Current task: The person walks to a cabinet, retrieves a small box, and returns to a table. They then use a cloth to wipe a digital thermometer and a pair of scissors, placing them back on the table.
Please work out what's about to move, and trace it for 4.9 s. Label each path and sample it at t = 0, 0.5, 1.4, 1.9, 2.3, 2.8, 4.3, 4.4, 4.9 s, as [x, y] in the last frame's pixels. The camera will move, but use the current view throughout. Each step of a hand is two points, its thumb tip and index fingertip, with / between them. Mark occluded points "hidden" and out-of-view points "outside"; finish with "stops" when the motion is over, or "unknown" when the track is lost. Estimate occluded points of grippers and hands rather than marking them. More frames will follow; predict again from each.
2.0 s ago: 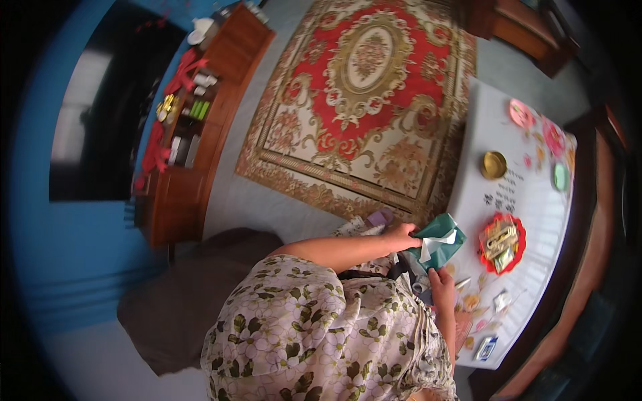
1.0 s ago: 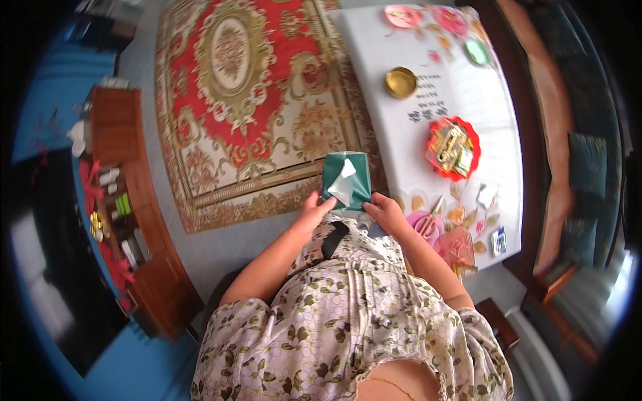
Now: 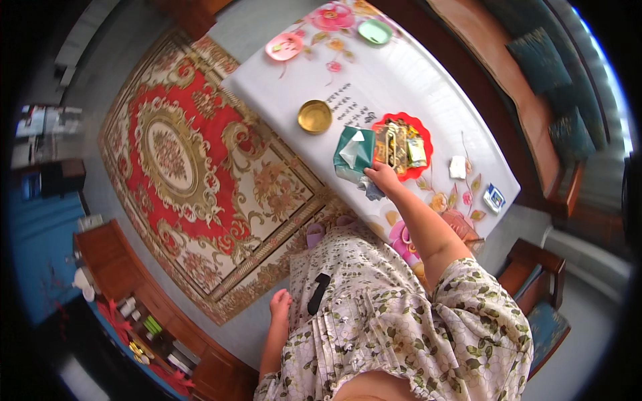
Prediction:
green tissue pack: [354, 152] [437, 166] [373, 222] [386, 200] stops
small blue cloth: [373, 189] [424, 198] hidden hidden [408, 198] hidden [160, 335] [164, 336] hidden
left hand: [287, 293]/[286, 289] [282, 275]/[281, 271] [287, 275]/[287, 271] [295, 274]/[293, 272] [298, 322]/[298, 322] [289, 336]/[292, 333] [200, 353]/[203, 350] [195, 350]/[198, 347] [188, 341]/[190, 341]
right hand: [366, 170]/[368, 172] [433, 181]/[428, 184] [389, 237]/[390, 235] [410, 202]/[410, 192] [377, 184]/[380, 183] [267, 255]/[273, 248] [163, 341]/[165, 340] [166, 341]/[168, 341] [171, 345]/[171, 342]

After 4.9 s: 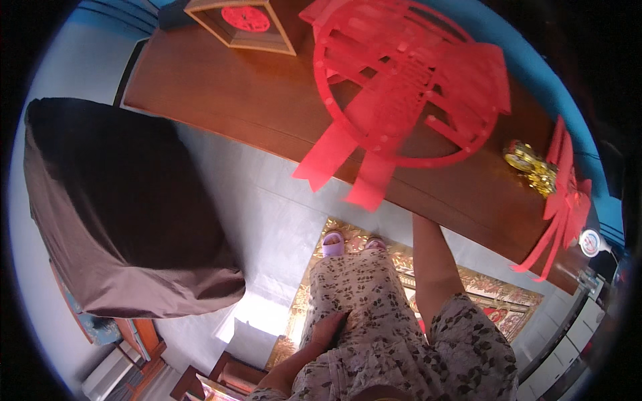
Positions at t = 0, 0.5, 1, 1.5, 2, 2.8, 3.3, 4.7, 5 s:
pink and white tissue pack: hidden hidden hidden hidden [366, 269] outside outside [316, 382] [315, 375]
small blue cloth: hidden hidden hidden [418, 235] [393, 317] [401, 400] [394, 395] [345, 368] [355, 353]
left hand: [343, 323]/[344, 313] [343, 320]/[340, 315] [342, 318]/[336, 317] [339, 305]/[337, 306] [346, 281]/[355, 259] outside/[279, 352] outside/[311, 369] [336, 384]/[309, 365] [333, 385]/[309, 365]
right hand: [421, 168]/[423, 163] [425, 154]/[427, 152] [431, 157]/[433, 155] [430, 214]/[432, 206] [391, 297]/[396, 300] [362, 391]/[345, 394] [337, 396]/outside [307, 370]/[288, 364] [318, 355]/[309, 349]

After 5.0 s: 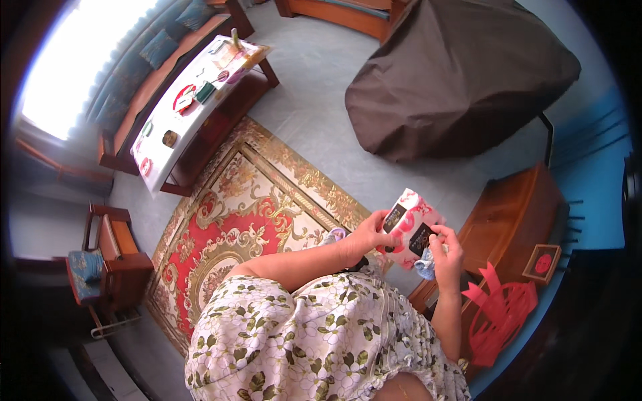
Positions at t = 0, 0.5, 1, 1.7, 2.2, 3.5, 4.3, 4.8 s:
pink and white tissue pack: [411, 229] [411, 235] [407, 272] [458, 317] [475, 318] hidden hidden hidden
small blue cloth: [425, 265] [391, 292] [377, 313] [434, 328] [442, 322] [378, 108] [263, 64] [249, 56]
left hand: [397, 241]/[396, 218] [397, 241]/[399, 232] [398, 274]/[392, 269] [322, 261]/[321, 258] [321, 256]/[320, 255] [256, 119]/[257, 119] [224, 152]/[224, 155] [198, 105]/[199, 109]
right hand: [433, 237]/[435, 230] [396, 262]/[396, 266] [390, 297]/[384, 295] [455, 326]/[452, 327] [458, 323]/[455, 325] [368, 93]/[370, 97] [252, 67]/[255, 68] [241, 60]/[243, 62]

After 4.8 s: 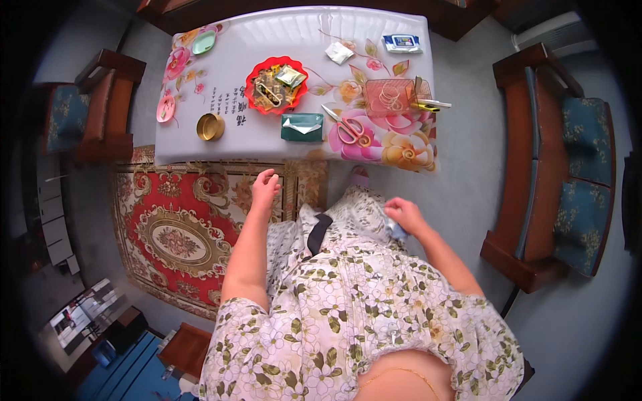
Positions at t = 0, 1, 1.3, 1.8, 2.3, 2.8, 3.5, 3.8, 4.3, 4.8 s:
green tissue pack: [302, 127] [302, 132] [310, 144] [380, 97] [395, 92] [392, 96] [391, 97] [391, 98] [392, 95] [388, 99]
small blue cloth: [395, 229] [324, 163] [333, 166] [402, 133] [410, 124] [401, 122] [399, 125] [401, 126] [395, 125] [395, 126]
left hand: [275, 173]/[272, 168] [288, 145]/[286, 139] [294, 159]/[293, 158] [359, 123]/[358, 119] [379, 108]/[371, 85] [373, 105]/[372, 91] [375, 104]/[377, 91] [373, 106]/[374, 94] [372, 103]/[374, 92] [370, 93]/[367, 84]
right hand: [386, 211]/[388, 206] [320, 149]/[326, 137] [328, 152]/[333, 150] [407, 117]/[408, 113] [411, 105]/[416, 103] [406, 106]/[412, 101] [399, 113]/[405, 106] [401, 113]/[406, 106] [396, 119]/[396, 110] [392, 116]/[390, 104]

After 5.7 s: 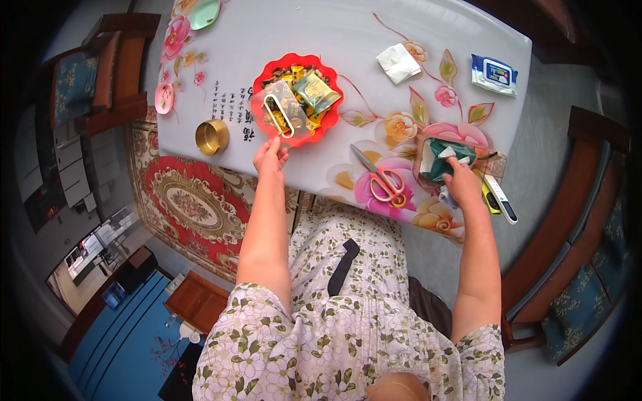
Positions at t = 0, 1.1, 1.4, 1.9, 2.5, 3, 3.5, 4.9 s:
green tissue pack: [446, 161] [447, 163] [456, 165] [460, 168] stops
clear slotted tissue box lid: [279, 114] [390, 135] [407, 143] [426, 150] [472, 208] [470, 172] [463, 167] [449, 166]
small blue cloth: [447, 197] [445, 195] [448, 198] [443, 231] [442, 250] [445, 238] [461, 201] [456, 197]
left hand: [277, 137]/[275, 141] [352, 161]/[360, 159] [370, 167]/[376, 163] [387, 179]/[391, 169] [418, 207]/[412, 179] [427, 162]/[428, 155] [422, 159]/[424, 151] [414, 162]/[413, 158]
right hand: [446, 177]/[449, 160] [446, 178]/[451, 163] [454, 181]/[460, 165] [452, 208]/[458, 195] [463, 226]/[459, 216] [462, 214]/[454, 208] [473, 181]/[473, 178] [467, 183]/[471, 180]

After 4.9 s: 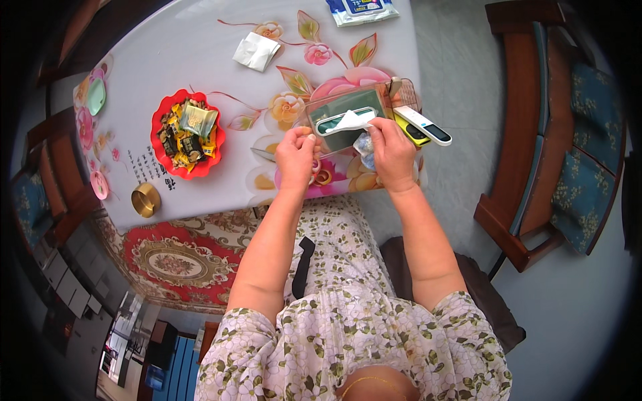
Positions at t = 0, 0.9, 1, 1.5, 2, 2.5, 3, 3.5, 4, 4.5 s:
small blue cloth: [365, 149] [371, 141] [371, 138] [376, 150] [376, 156] [378, 153] [375, 149] stops
left hand: [313, 135]/[311, 132] [314, 131]/[313, 127] [317, 130]/[316, 126] [317, 135]/[317, 131] [323, 134]/[319, 134] [320, 133]/[307, 141] [323, 130]/[304, 107] [322, 128]/[305, 106] [310, 109]/[308, 98] [309, 106]/[306, 98]
right hand: [372, 129]/[374, 123] [375, 114]/[371, 109] [375, 113]/[371, 108] [382, 124]/[384, 118] [383, 132]/[382, 124] [384, 128]/[383, 118] [383, 125]/[382, 116] stops

